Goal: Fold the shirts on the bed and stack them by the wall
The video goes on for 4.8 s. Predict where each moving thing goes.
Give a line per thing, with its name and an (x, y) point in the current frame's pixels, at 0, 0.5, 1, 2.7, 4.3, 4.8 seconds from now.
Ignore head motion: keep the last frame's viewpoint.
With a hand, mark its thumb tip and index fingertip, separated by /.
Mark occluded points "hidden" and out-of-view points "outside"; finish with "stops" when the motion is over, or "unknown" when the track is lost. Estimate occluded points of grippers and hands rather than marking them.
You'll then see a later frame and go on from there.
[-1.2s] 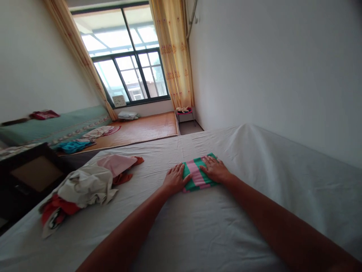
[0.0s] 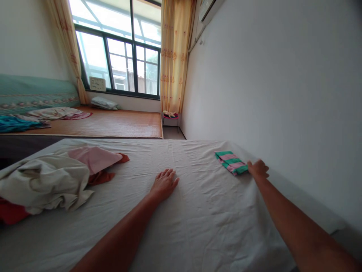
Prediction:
white T-shirt with cartoon print: (45, 182) (45, 182) (57, 189) (183, 172) (183, 185) (195, 194)
pink shirt: (95, 159) (95, 159) (95, 159) (74, 171) (75, 181) (75, 181)
left hand: (178, 179)/(176, 173) (171, 184)/(173, 179) (55, 183)/(54, 181) (70, 169)/(75, 165) (131, 184)/(134, 183) (162, 199)/(170, 199)
right hand: (244, 157)/(247, 155) (194, 171)/(195, 166) (181, 179)/(177, 174) (211, 161)/(214, 161) (212, 175)/(211, 182) (208, 167)/(208, 160)

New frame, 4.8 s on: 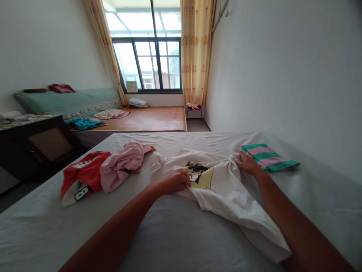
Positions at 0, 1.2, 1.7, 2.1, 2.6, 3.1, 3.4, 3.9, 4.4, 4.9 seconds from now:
white T-shirt with cartoon print: (218, 185) (207, 153) (201, 149) (196, 146) (195, 176) (195, 178) (196, 177) (193, 175) (188, 178) (188, 178)
left hand: (184, 185)/(191, 186) (158, 138)/(160, 136) unknown
right hand: (233, 160)/(234, 152) (266, 132)/(265, 125) unknown

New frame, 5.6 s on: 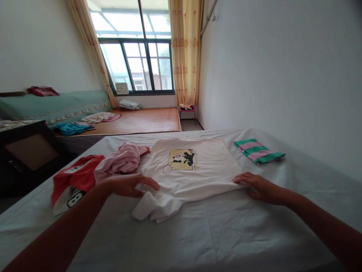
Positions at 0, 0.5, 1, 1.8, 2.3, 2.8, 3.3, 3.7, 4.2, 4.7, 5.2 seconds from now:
white T-shirt with cartoon print: (191, 172) (192, 169) (192, 162) (191, 155) (190, 154) (193, 163) (194, 160) (194, 161) (186, 161) (188, 163) (181, 162)
left hand: (148, 194)/(161, 186) (150, 192)/(154, 193) unknown
right hand: (247, 191)/(233, 183) (245, 179)/(237, 177) (235, 167)/(230, 163) (234, 154)/(233, 152) (237, 158)/(234, 158) (237, 172)/(234, 172) unknown

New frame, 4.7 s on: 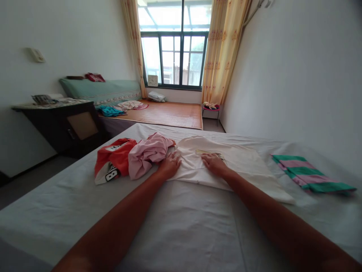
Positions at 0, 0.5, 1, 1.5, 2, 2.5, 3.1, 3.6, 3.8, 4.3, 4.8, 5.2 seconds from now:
white T-shirt with cartoon print: (226, 168) (218, 165) (221, 168) (223, 168) (220, 163) (220, 163) (220, 163) (226, 164) (225, 163) (233, 156) (239, 174) (237, 174)
left hand: (182, 162)/(182, 156) (179, 154)/(179, 148) (175, 160)/(179, 161) (181, 166)/(186, 168) (189, 169)/(190, 161) (191, 171)/(191, 161) (191, 171)/(191, 162) (183, 140)/(184, 136) (185, 138)/(184, 136) (186, 134)/(187, 132) (180, 157)/(186, 152) (182, 155)/(186, 155)
right hand: (202, 161)/(200, 157) (202, 157)/(202, 158) (208, 163)/(206, 164) (204, 162)/(206, 162) (194, 162)/(194, 155) (235, 155)/(236, 151) (216, 160)/(212, 154) (251, 149)/(252, 145) (251, 148)/(253, 144) (260, 144)/(259, 143) (274, 167)/(264, 165) (204, 156)/(205, 153)

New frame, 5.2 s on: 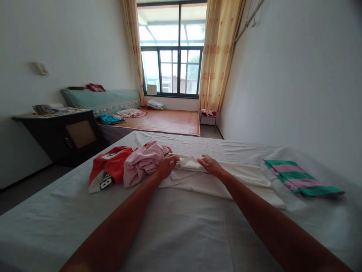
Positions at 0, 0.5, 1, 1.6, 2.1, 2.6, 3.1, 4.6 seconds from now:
white T-shirt with cartoon print: (218, 178) (209, 179) (220, 177) (220, 179) (219, 178) (218, 179) stops
pink shirt: (144, 161) (144, 161) (144, 161) (146, 160) (129, 157) (133, 162) stops
red shirt with printed patches: (109, 167) (109, 167) (109, 167) (109, 167) (102, 167) stops
left hand: (176, 162)/(180, 162) (170, 153)/(176, 156) (175, 162)/(176, 154) (172, 158)/(176, 156) (152, 156)/(152, 146) (174, 163)/(175, 156) (175, 181)/(178, 180) (189, 176)/(191, 168)
right hand: (197, 162)/(198, 159) (205, 181)/(202, 180) (197, 185)/(192, 185) (195, 187)/(190, 186) (194, 189)/(190, 189) (194, 185)/(190, 185) (198, 188)/(196, 187) (202, 169)/(200, 165)

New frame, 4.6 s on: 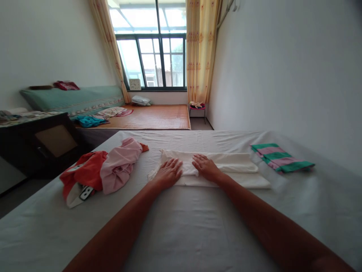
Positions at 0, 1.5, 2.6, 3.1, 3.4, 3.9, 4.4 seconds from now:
white T-shirt with cartoon print: (208, 169) (194, 169) (185, 169) (169, 166) (171, 167) stops
left hand: (182, 172)/(183, 163) (181, 173)/(181, 164) (180, 166)/(185, 164) (164, 159)/(162, 145) (162, 164)/(167, 150) stops
right hand: (194, 163)/(192, 158) (219, 160)/(219, 156) (207, 159)/(208, 155) (175, 162)/(174, 161) (181, 171)/(177, 167) (183, 144)/(184, 150) (175, 153)/(173, 151)

